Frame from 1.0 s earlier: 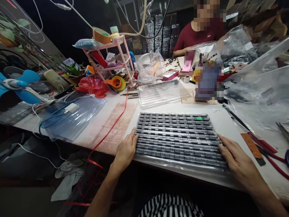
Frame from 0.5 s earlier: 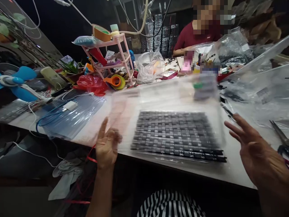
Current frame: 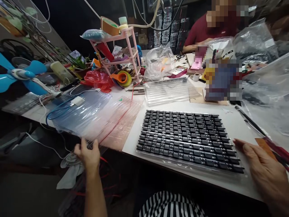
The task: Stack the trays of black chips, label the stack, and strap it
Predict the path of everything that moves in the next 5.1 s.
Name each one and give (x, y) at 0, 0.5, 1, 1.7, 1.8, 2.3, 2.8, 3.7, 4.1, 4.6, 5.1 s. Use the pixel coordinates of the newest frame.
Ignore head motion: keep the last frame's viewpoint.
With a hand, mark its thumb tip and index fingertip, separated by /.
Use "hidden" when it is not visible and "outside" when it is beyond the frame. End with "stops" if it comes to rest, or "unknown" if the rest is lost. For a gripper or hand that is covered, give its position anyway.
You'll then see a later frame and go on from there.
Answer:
clear ribbed plastic tray with green sticker: (135, 116) (103, 119) stops
right hand: (247, 147)/(235, 141) (239, 147)/(237, 140) (237, 152)/(236, 142) (238, 150)/(233, 140) (239, 151)/(232, 140) (242, 156)/(235, 143) (245, 159)/(238, 144) (243, 159)/(238, 144) (243, 159)/(238, 144) (244, 159)/(238, 144) (245, 160)/(239, 144)

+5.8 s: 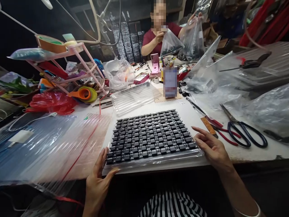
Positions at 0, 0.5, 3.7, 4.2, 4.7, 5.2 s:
tray of black chips: (150, 137) (148, 137) (132, 133) stops
black pen: (196, 106) (196, 106) (218, 101) (195, 109) (208, 102) (202, 102)
left hand: (117, 165)/(103, 149) (116, 163)/(102, 147) (207, 177)/(206, 173) (200, 175)/(198, 172) stops
right hand: (196, 140)/(192, 128) (196, 139)/(192, 127) (204, 98)/(200, 100) (191, 108)/(195, 106) (205, 99)/(210, 97) (199, 98)/(201, 98)

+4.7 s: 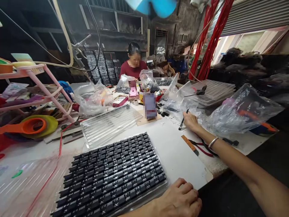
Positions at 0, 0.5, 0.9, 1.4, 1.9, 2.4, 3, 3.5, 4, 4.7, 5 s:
black pen: (183, 120) (179, 120) (178, 126) (181, 119) (184, 117) (183, 125) (182, 125) (182, 124) (190, 122) (181, 127) (192, 121)
small white paper label: hidden hidden hidden hidden hidden hidden hidden hidden (184, 122) (175, 121) (185, 119)
right hand: (181, 118)/(183, 115) (176, 117)/(177, 117) (173, 122)/(174, 120) (176, 115)/(177, 115) (179, 113)/(178, 113) (178, 122)/(176, 120) (174, 121)/(176, 121) (176, 119)/(178, 119) (183, 119)/(184, 118) (181, 122)/(180, 121) (189, 116)/(189, 116)

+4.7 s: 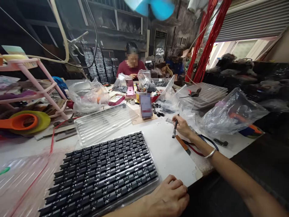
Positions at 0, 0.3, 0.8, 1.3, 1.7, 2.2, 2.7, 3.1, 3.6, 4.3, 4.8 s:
black pen: (175, 127) (185, 122) (187, 172) (198, 158) (191, 153) (192, 158) (192, 159) (192, 160) (193, 159) stops
small white paper label: (170, 121) (179, 119) (172, 158) stops
left hand: (187, 201)/(184, 199) (187, 203)/(186, 199) (175, 173)/(169, 156) (179, 190)/(170, 162) stops
right hand: (175, 122)/(174, 121) (183, 116)/(183, 116) (181, 161)/(176, 162) (178, 155)/(176, 153) (172, 156)/(175, 159) (171, 156)/(175, 162) (171, 157)/(176, 163) (172, 157)/(176, 163) (172, 156)/(176, 162) (172, 157)/(176, 162) (174, 154)/(174, 152)

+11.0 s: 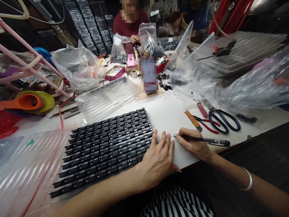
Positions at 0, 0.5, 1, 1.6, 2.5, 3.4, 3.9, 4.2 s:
black pen: (202, 140) (205, 140) (204, 141) (205, 141) (206, 140) (207, 139) (208, 139) (211, 136)
right hand: (178, 136)/(181, 142) (180, 137)/(183, 142) (179, 136)/(182, 142) (179, 137)/(182, 143) (181, 136)/(184, 142) (181, 134)/(184, 141) (182, 135)/(186, 141) (184, 134)/(186, 139)

